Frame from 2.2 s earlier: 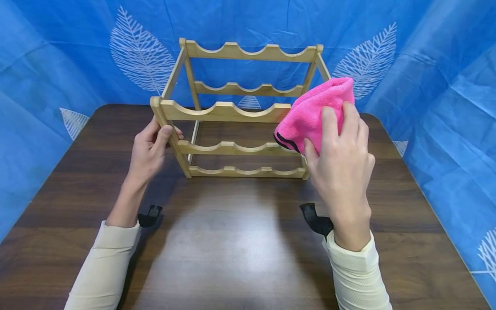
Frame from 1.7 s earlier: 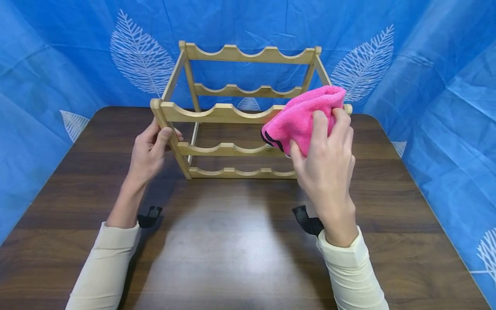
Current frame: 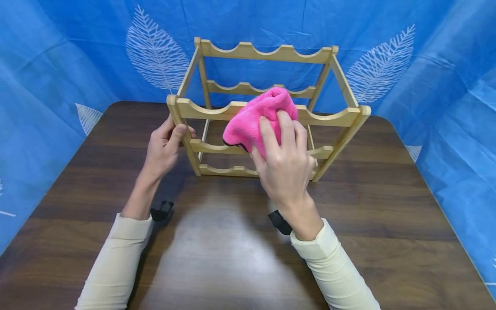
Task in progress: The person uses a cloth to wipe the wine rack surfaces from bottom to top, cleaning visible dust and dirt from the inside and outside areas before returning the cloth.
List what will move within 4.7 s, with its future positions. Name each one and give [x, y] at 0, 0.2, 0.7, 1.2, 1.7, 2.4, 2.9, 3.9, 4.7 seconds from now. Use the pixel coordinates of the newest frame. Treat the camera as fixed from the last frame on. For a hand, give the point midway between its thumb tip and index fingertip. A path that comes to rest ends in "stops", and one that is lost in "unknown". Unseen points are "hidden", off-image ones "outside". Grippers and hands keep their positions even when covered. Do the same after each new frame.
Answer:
pink cloth with black trim: [260, 119] [249, 119] [197, 128] [211, 126] [229, 128] [259, 127] [279, 128] [345, 114] [456, 85]
left hand: [187, 120] [187, 121] [189, 122] [184, 115] [188, 118] [187, 119] [187, 119] [187, 118] [232, 132]
right hand: [257, 128] [245, 128] [198, 135] [201, 130] [226, 131] [266, 134] [286, 137] [360, 115] [467, 84]

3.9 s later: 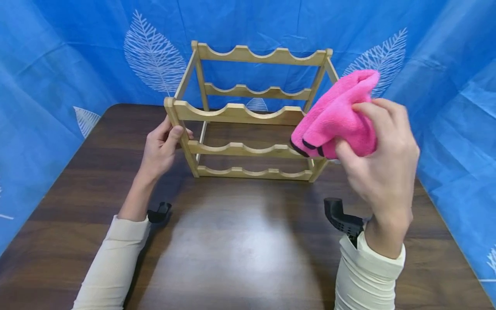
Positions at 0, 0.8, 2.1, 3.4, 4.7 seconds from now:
pink cloth with black trim: [338, 116] [442, 88] [432, 89] [431, 84] [423, 86]
wooden wine rack: [259, 114] [262, 114] [253, 117] [259, 125] [264, 124]
left hand: [184, 120] [229, 134] [210, 106] [214, 105] [270, 172]
right hand: [352, 117] [452, 87] [439, 92] [440, 88] [427, 91]

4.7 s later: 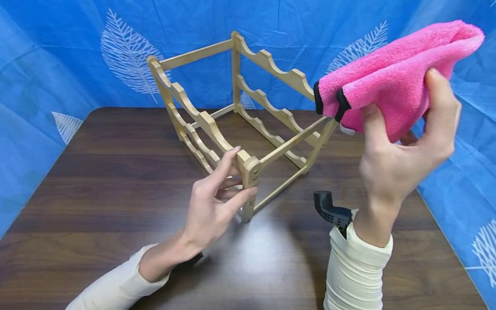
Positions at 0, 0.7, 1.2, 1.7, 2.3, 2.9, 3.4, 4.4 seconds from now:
pink cloth with black trim: [397, 79] [413, 81] [361, 95] [312, 109] [238, 132] [238, 135] [241, 135] [272, 134]
wooden wine rack: [242, 124] [248, 125] [255, 125] [253, 122] stops
left hand: [251, 172] [231, 167] [216, 161] [202, 148] [199, 145] [195, 142] [200, 140] [201, 139]
right hand: [401, 84] [421, 86] unknown

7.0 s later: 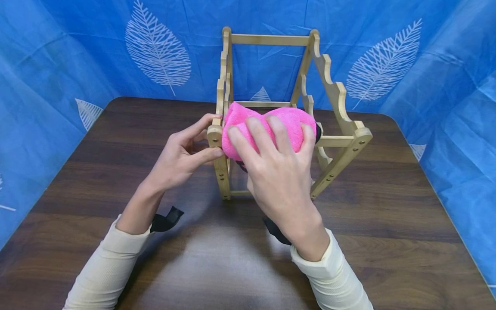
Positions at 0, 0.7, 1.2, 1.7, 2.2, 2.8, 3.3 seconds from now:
pink cloth with black trim: [268, 132] [270, 134] [292, 137] [306, 138] [304, 137] [302, 139] [292, 138]
right hand: [242, 139] [246, 139] [271, 141] [287, 139] [290, 138] [285, 140] [269, 141]

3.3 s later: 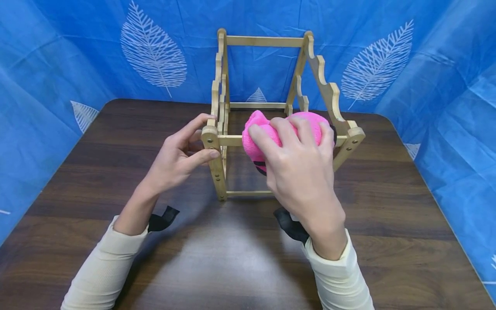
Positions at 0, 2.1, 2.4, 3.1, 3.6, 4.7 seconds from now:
pink cloth with black trim: [285, 138] hidden [399, 91] [402, 93] [396, 94] [390, 89]
wooden wine rack: [270, 115] [254, 113] [247, 114] [247, 111] [247, 111] [255, 112]
left hand: [219, 136] [191, 118] [170, 112] [306, 144] [316, 139] [291, 143]

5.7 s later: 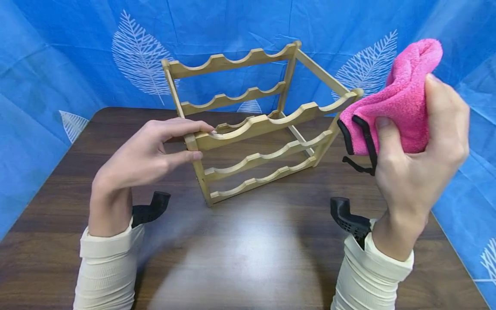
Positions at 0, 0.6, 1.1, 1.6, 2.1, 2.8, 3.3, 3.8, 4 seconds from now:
pink cloth with black trim: [392, 105] [366, 109] [342, 109] [326, 113] [320, 116] [304, 135] [296, 132] [275, 118] [271, 119]
left hand: [210, 145] [177, 129] [170, 113] stops
right hand: [408, 92] [381, 94] [352, 97] [332, 108] [324, 113] [308, 117] [300, 120] [274, 123] [265, 126]

